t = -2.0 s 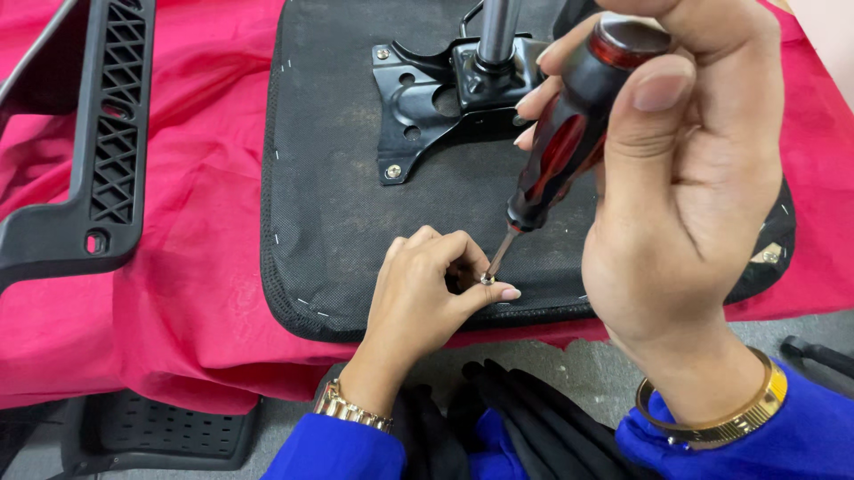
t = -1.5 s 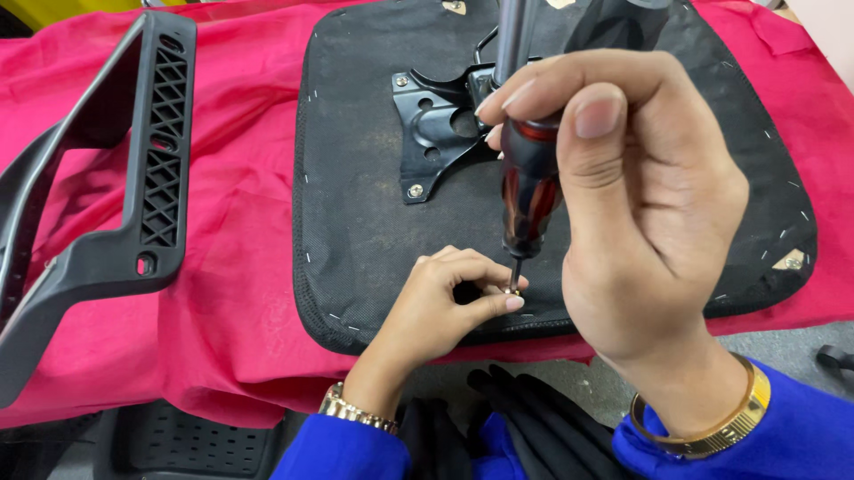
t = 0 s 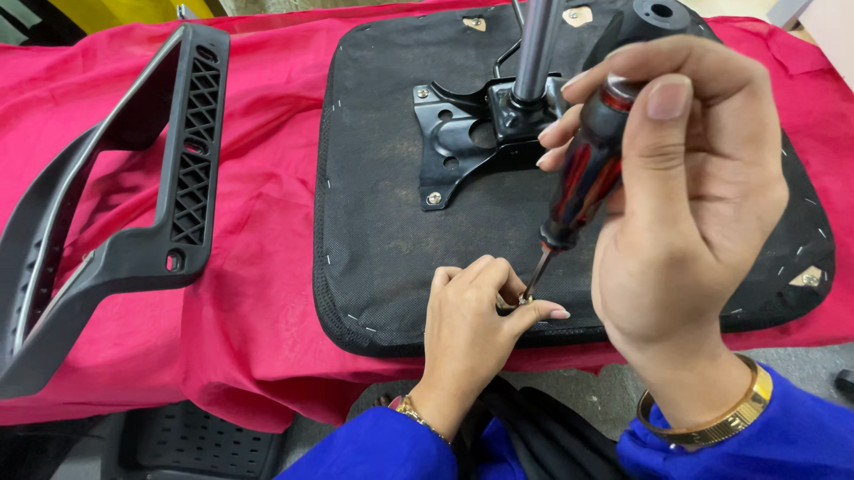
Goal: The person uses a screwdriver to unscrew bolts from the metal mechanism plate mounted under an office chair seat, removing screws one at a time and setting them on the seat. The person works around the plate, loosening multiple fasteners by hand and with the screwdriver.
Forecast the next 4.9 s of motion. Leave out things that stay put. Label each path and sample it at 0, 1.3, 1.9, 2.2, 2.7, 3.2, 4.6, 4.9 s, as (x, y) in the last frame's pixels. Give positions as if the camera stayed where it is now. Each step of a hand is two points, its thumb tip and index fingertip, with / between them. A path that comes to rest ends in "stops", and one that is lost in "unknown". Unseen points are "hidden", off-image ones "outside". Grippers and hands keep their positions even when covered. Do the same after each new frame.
red and black screwdriver: (576, 193) (730, 178) (786, 159) (638, 141) (499, 101) (467, 98) (414, 99) (426, 103)
silver bolt: (524, 300) (568, 255) (598, 191) (598, 191) hidden hidden hidden hidden
silver bolt: (434, 199) (434, 199) (434, 199) (434, 199) (434, 199) (408, 175) (355, 159) (341, 148)
left hand: (567, 312)/(509, 306) (584, 258)/(573, 247) (555, 236)/(562, 216) (440, 200)/(447, 167) (423, 227)/(437, 176) (425, 225)/(438, 178) (419, 203)/(426, 202) (416, 184)/(420, 185)
right hand: (638, 94)/(633, 86) (819, 133)/(825, 106) outside/(849, 117) (716, 86)/(699, 100) (526, 26)/(527, 56) (494, 23)/(478, 47) (382, 5)/(418, 26) (408, 2)/(447, 32)

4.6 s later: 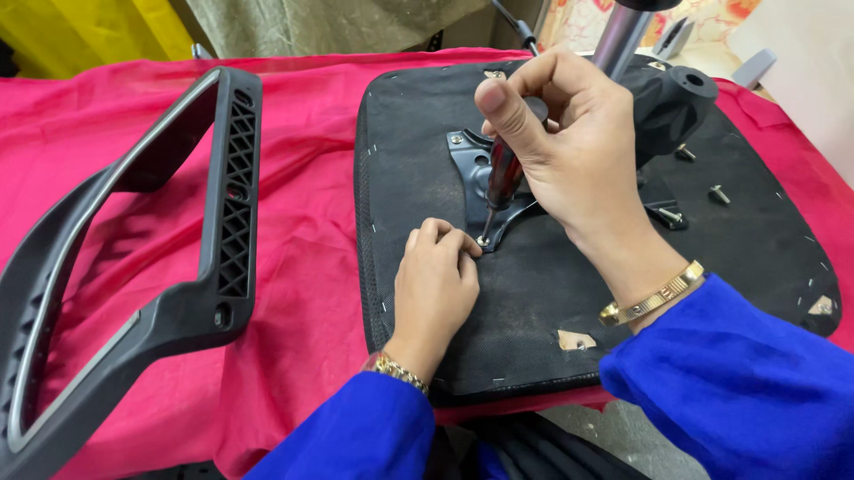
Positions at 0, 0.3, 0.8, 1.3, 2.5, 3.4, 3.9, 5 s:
red and black screwdriver: (504, 171) (514, 173) (506, 177) (531, 169) (525, 177) (526, 155) (533, 152) (530, 163)
left hand: (465, 255)/(472, 254) (461, 236)/(465, 237) (455, 241)/(460, 238) (451, 244)/(454, 240) (431, 227)/(415, 203) (557, 173)/(553, 123) (571, 158)/(568, 117) (562, 163)/(550, 114)
right hand: (489, 91)/(504, 102) (508, 86)/(532, 108) (496, 141)/(533, 106) (541, 117)/(553, 96) (521, 129)/(530, 97) (546, 111)/(537, 83) (551, 107)/(551, 84) (532, 115)/(540, 88)

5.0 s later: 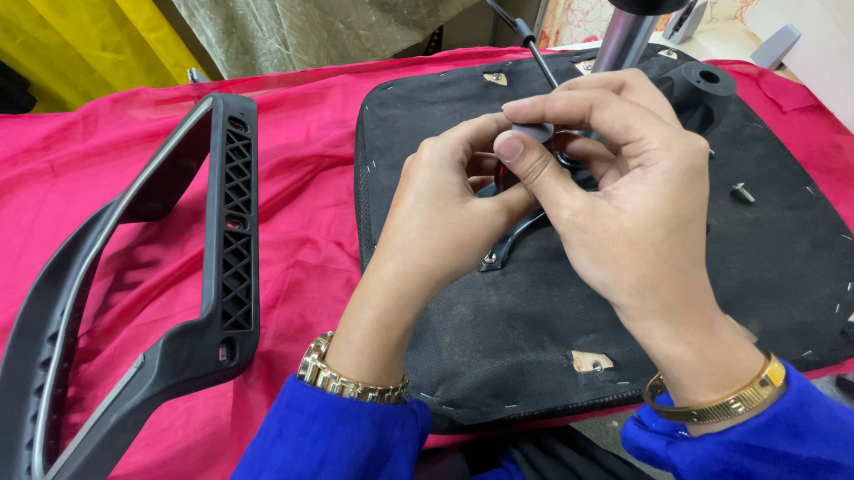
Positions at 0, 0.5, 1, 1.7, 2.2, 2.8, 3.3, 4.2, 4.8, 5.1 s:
left hand: (546, 176)/(531, 123) (544, 180)/(535, 130) (538, 186)/(532, 145) (542, 183)/(531, 136) (543, 182)/(522, 135) (536, 187)/(526, 141) (537, 179)/(517, 127) stops
right hand: (503, 134)/(510, 104) (507, 142)/(511, 110) (504, 151)/(506, 115) (504, 136)/(508, 105) (489, 131)/(491, 104) (490, 143)/(489, 117) (506, 142)/(502, 108) stops

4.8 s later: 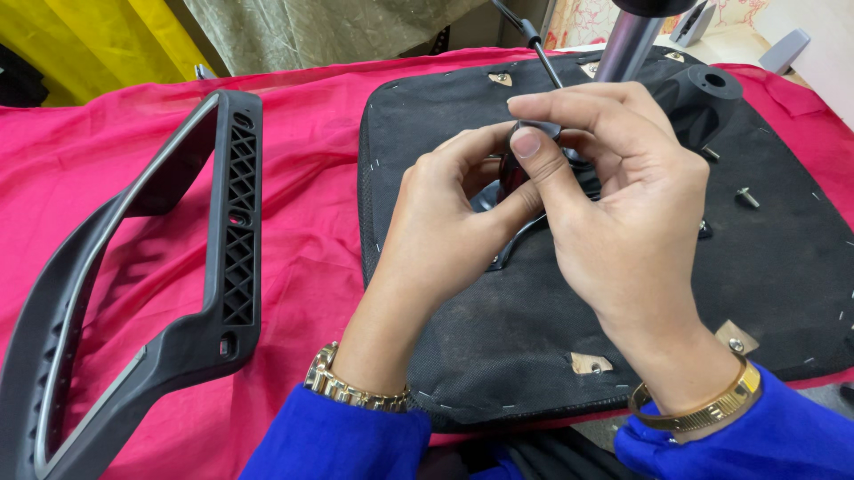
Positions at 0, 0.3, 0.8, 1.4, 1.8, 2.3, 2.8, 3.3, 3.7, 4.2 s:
right hand: (516, 130)/(521, 100) (508, 143)/(518, 104) (509, 138)/(517, 99) (504, 138)/(513, 99) (507, 138)/(518, 92) (525, 130)/(521, 95) (507, 138)/(512, 112) (510, 134)/(522, 103) (533, 123)/(525, 109) (534, 118)/(524, 108)

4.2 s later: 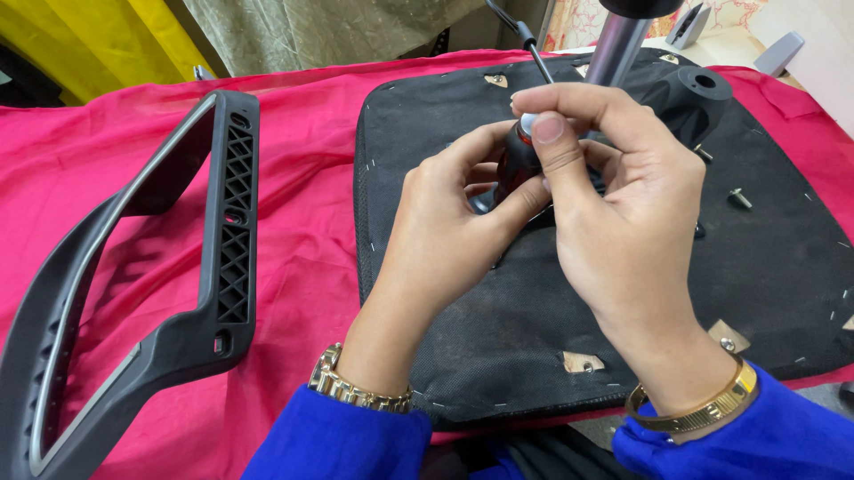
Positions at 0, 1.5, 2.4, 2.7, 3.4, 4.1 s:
left hand: (551, 181)/(532, 129) (546, 170)/(520, 125) (540, 166)/(505, 131) (542, 174)/(503, 108) (543, 173)/(519, 132) (550, 180)/(514, 102)
right hand: (536, 121)/(526, 110) (512, 130)/(515, 105) (513, 126)/(518, 99) (512, 126)/(509, 104) (515, 129)/(517, 100) (535, 121)/(519, 97)

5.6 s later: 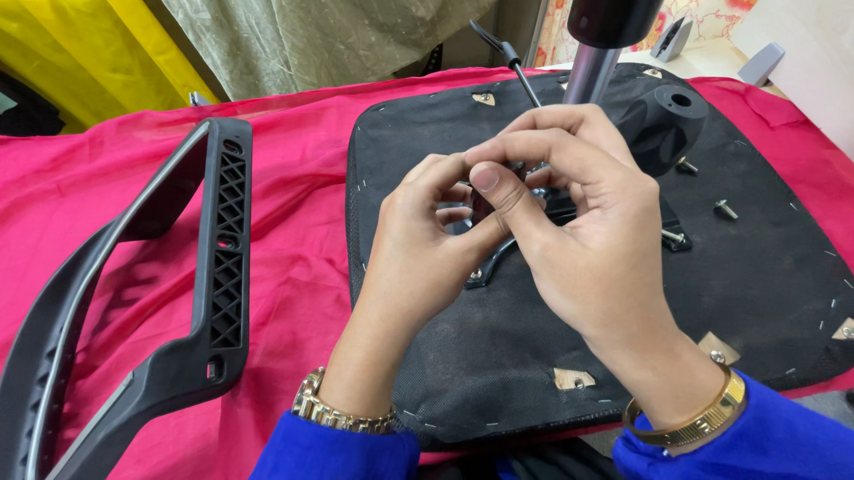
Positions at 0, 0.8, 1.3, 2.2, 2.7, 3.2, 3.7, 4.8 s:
red and black screwdriver: (486, 204) (495, 187) (489, 191) (481, 201) (493, 203) (490, 213) (446, 209) (433, 159)
silver bolt: (475, 273) hidden hidden hidden hidden hidden hidden (405, 246)
left hand: (518, 204)/(497, 154) (525, 205)/(495, 152) (523, 209)/(493, 168) (520, 204)/(488, 156) (521, 202)/(481, 158) (514, 216)/(471, 172) (487, 203)/(465, 150) (458, 175)/(466, 152)
right hand: (473, 166)/(472, 144) (514, 149)/(499, 123) (510, 156)/(499, 129) (482, 162)/(489, 131) (490, 164)/(492, 136) (479, 182)/(481, 149) (425, 172)/(432, 146) (398, 114)/(395, 89)

